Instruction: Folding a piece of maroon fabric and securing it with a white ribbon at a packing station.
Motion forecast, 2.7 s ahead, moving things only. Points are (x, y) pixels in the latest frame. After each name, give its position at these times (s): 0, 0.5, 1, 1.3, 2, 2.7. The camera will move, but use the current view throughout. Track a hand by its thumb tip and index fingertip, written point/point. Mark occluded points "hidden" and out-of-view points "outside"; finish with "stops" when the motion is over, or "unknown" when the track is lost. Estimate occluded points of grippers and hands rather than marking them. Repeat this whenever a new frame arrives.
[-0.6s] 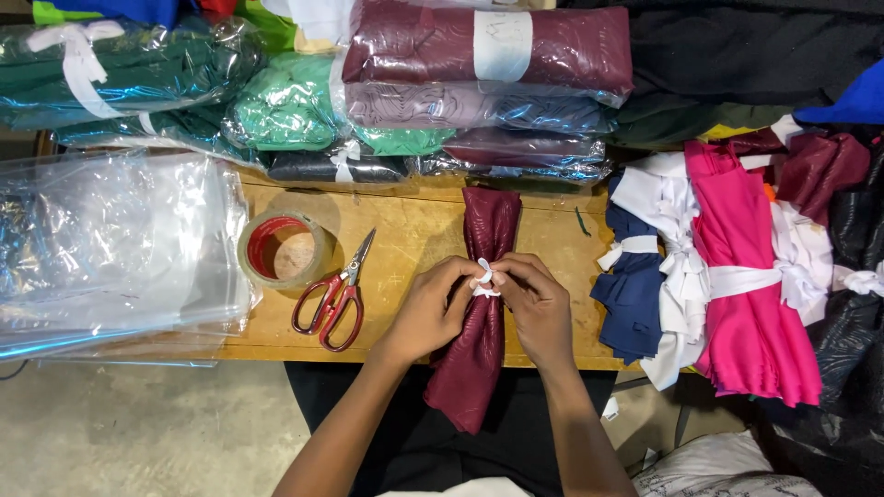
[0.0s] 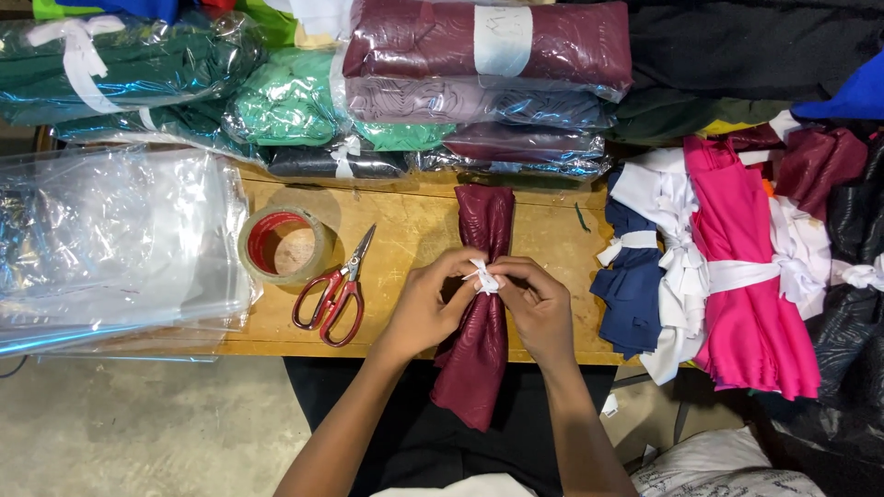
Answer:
left hand: (479, 280)/(493, 256) (483, 290)/(494, 284) (493, 284)/(491, 294) (486, 278)/(487, 285) (479, 281)/(473, 280) (472, 268)/(457, 276)
right hand: (494, 277)/(489, 268) (501, 271)/(494, 268) (500, 271)/(493, 264) (492, 285)/(491, 263) (484, 294)/(494, 284) (485, 278)/(480, 279)

